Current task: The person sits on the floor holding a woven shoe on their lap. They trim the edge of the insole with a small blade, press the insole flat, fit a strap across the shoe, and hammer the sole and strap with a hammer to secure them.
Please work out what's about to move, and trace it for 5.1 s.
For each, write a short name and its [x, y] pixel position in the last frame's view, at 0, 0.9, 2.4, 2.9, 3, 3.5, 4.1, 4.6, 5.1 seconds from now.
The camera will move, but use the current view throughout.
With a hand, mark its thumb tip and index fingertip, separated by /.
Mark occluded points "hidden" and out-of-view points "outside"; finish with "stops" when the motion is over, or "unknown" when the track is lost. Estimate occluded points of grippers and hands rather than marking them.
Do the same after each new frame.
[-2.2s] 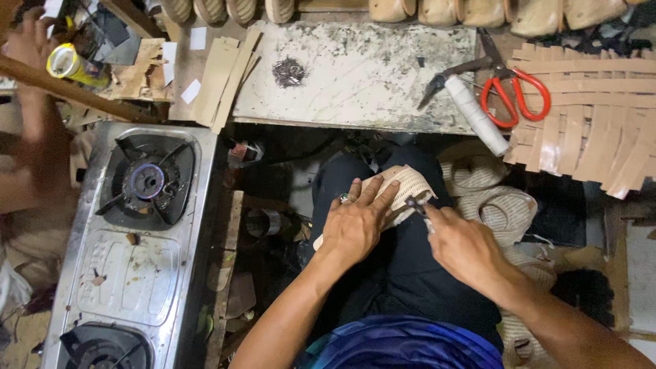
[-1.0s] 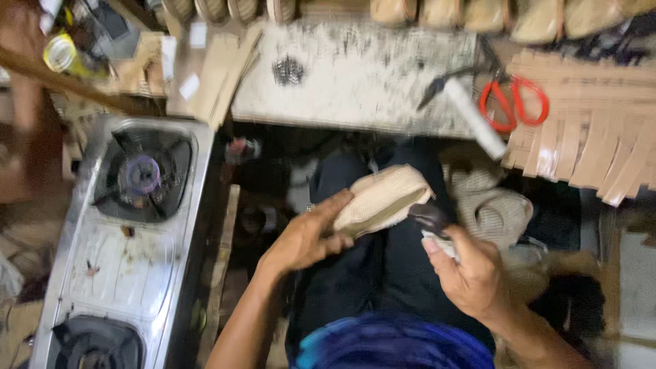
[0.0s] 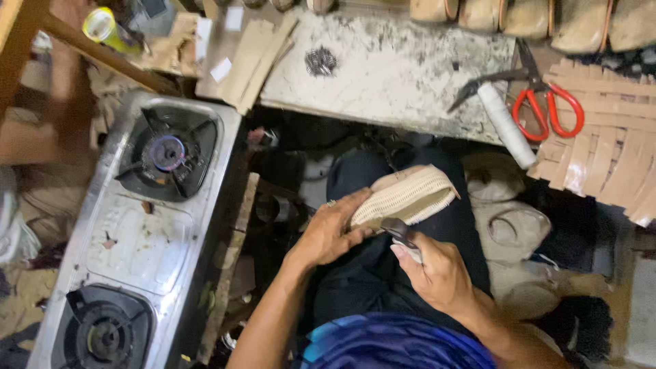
cream woven shoe on a last: [402, 198] [383, 198] [404, 200] [407, 195] [406, 195] [405, 194] [411, 191] [401, 193] [405, 191]
metal pincers with white-wrapped handles: [404, 240] [394, 262] [403, 240] [405, 241] [413, 239] [435, 236] [414, 215] [416, 210] [397, 233]
left hand: [367, 234]/[367, 192] [440, 198]/[448, 166] [366, 240]/[378, 205] [387, 218]/[391, 190] [385, 217]/[389, 188] [380, 215]/[386, 184] [379, 212]/[389, 180] [346, 209]/[358, 188] [358, 207]/[360, 191]
right hand: [397, 249]/[403, 238] [392, 270]/[403, 268] [410, 260]/[410, 233] [408, 255]/[407, 234] [414, 253]/[418, 237] [422, 237]/[428, 223] [412, 226]/[420, 221] [415, 226]/[421, 220] [399, 243]/[401, 253]

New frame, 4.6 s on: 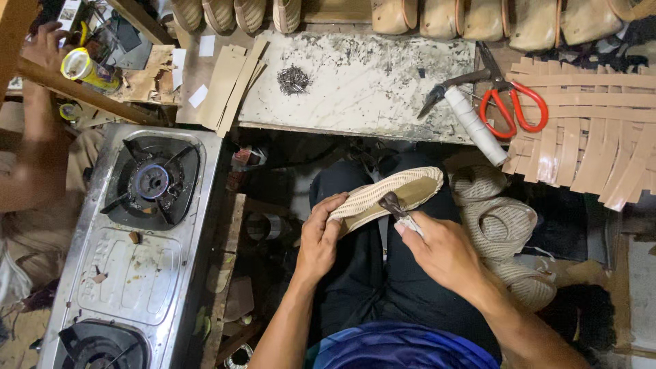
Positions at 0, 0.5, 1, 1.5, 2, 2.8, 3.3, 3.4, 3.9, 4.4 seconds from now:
cream woven shoe on a last: [385, 199] [388, 197] [386, 204] [389, 207] [389, 206] [391, 211] [392, 210] [393, 209] [397, 207] [398, 205]
metal pincers with white-wrapped handles: [401, 214] [387, 239] [383, 258] [382, 265] [380, 257] [402, 252] [502, 162] [495, 142] [393, 101] [361, 94]
left hand: [333, 219]/[343, 198] [344, 217]/[345, 200] [347, 219]/[350, 211] [361, 235]/[361, 221] [354, 227]/[356, 217] [351, 232]/[350, 215] [343, 223]/[349, 216] [344, 223]/[351, 218] stops
right hand: [401, 230]/[406, 223] [389, 248]/[393, 258] [389, 259]/[376, 261] [390, 267]/[376, 271] [374, 261]/[374, 274] [401, 262]/[398, 252] [494, 174]/[507, 177] [490, 155]/[503, 154] [406, 115]/[409, 113] [377, 106]/[374, 99]

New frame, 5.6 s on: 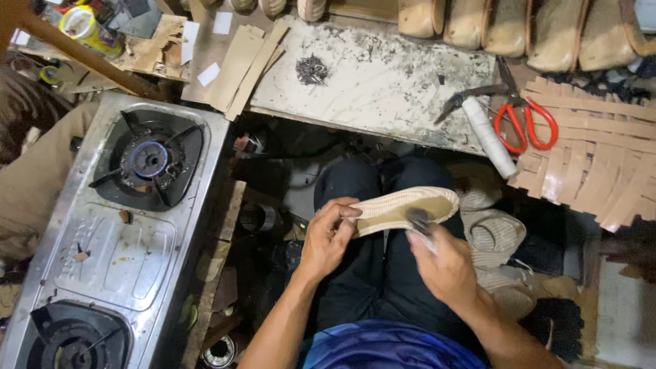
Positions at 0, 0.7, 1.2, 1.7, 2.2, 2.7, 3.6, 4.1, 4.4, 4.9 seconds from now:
cream woven shoe on a last: [400, 210] [394, 211] [395, 211] [392, 203] stops
metal pincers with white-wrapped handles: [422, 231] [469, 236] [443, 214] [436, 223] [443, 236] [411, 231] stops
left hand: [351, 222]/[357, 214] [366, 242]/[352, 204] [367, 241]/[350, 204] [363, 226]/[346, 192] [362, 220]/[346, 190] stops
right hand: [414, 240]/[421, 235] [444, 236]/[443, 229] [438, 226]/[440, 224] [429, 237]/[435, 243] [428, 243]/[431, 245] [407, 241]/[415, 239] stops

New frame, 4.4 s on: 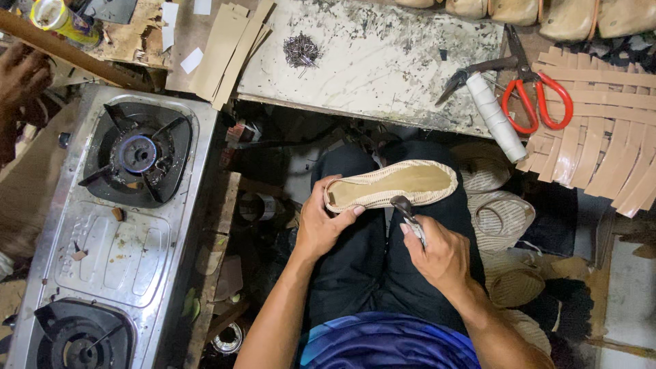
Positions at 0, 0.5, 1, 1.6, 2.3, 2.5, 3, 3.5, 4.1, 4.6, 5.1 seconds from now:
cream woven shoe on a last: [391, 187] [391, 186] [392, 186] [393, 188] [378, 266] [385, 268] [390, 263] [384, 263] [379, 268] [378, 266] [419, 258]
metal pincers with white-wrapped handles: [409, 218] [411, 218] [413, 219] [403, 212] [439, 249] [424, 266] [426, 247] [416, 256] [391, 254] [396, 253] [473, 270]
left hand: [359, 210]/[340, 179] [361, 209]/[341, 178] [361, 209]/[341, 179] [363, 212]/[344, 179] [364, 249]/[368, 203] [371, 222]/[385, 199] [386, 212]/[395, 208] [378, 211]/[380, 212] [373, 212]/[376, 216] [365, 210]/[370, 213] [403, 289]/[395, 227]
right hand: [405, 227]/[414, 222] [406, 228]/[414, 223] [409, 228]/[418, 222] [405, 226]/[414, 223] [435, 260]/[422, 245] [422, 272]/[410, 269] [425, 263]/[417, 232] [418, 274]/[404, 241] [391, 263]/[401, 261] [399, 261]/[403, 261] [471, 248]/[457, 254]

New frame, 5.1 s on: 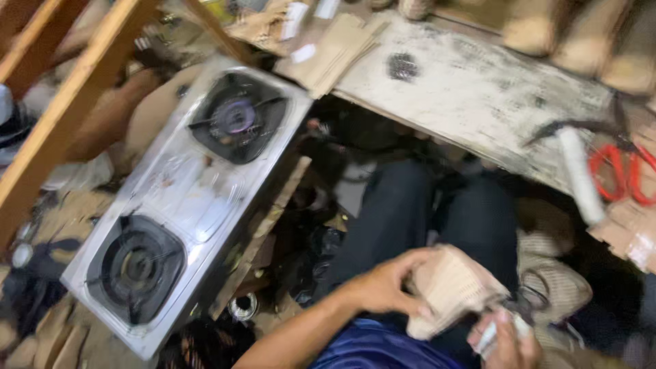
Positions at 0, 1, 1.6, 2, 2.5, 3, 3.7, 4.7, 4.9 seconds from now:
cream woven shoe on a last: [451, 290] [212, 104] [384, 200] [422, 279] [426, 288] [425, 288] [427, 294] [421, 296] [418, 299]
metal pincers with white-wrapped handles: [502, 323] [511, 287] [505, 280] [468, 264] [460, 272] [456, 274] [459, 277] [443, 285] [438, 284]
left hand: [426, 313]/[434, 253] [234, 143]/[178, 96] [364, 254]/[344, 184] [438, 279]/[430, 206] [444, 268]/[443, 216] [437, 257]/[451, 226] [440, 265]/[458, 225] [429, 259]/[445, 239] [419, 258]/[434, 239]
right hand: [506, 300]/[489, 302] [496, 266]/[485, 275] [494, 271]/[489, 257] [454, 271]/[454, 263] [463, 292]/[460, 265] [461, 299]/[465, 257] [464, 304]/[473, 260] [444, 312]/[461, 275] [440, 313]/[451, 278]

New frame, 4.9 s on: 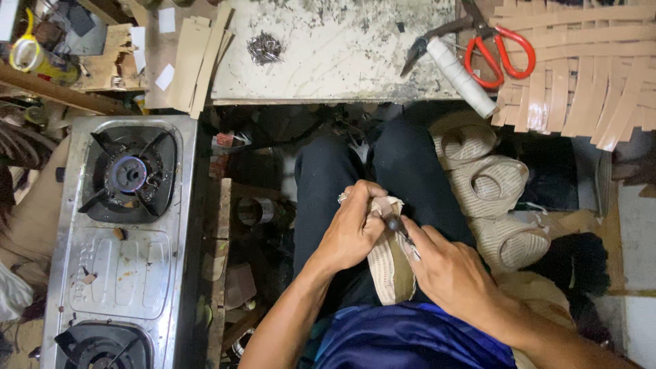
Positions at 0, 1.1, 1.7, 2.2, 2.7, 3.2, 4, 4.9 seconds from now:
cream woven shoe on a last: [391, 256] [347, 182] [350, 192] [350, 189] [351, 196] [350, 200] [384, 185] [371, 183]
metal pincers with white-wrapped handles: [402, 234] [375, 211] [367, 217] [361, 212] [361, 235] [354, 251] [391, 258] [391, 258]
left hand: [374, 219]/[379, 195] [331, 191]/[334, 175] [341, 215]/[337, 194] [336, 209]/[329, 183] [337, 219]/[337, 196] [332, 226]/[333, 203] [354, 225]/[345, 184] [354, 217]/[347, 187]
right hand: [415, 258]/[410, 222] [384, 227]/[382, 218] [390, 238]/[371, 195] [377, 233]/[361, 194] [371, 257]/[359, 213] [368, 266]/[356, 228] [387, 251]/[384, 229] [389, 170]/[387, 159]

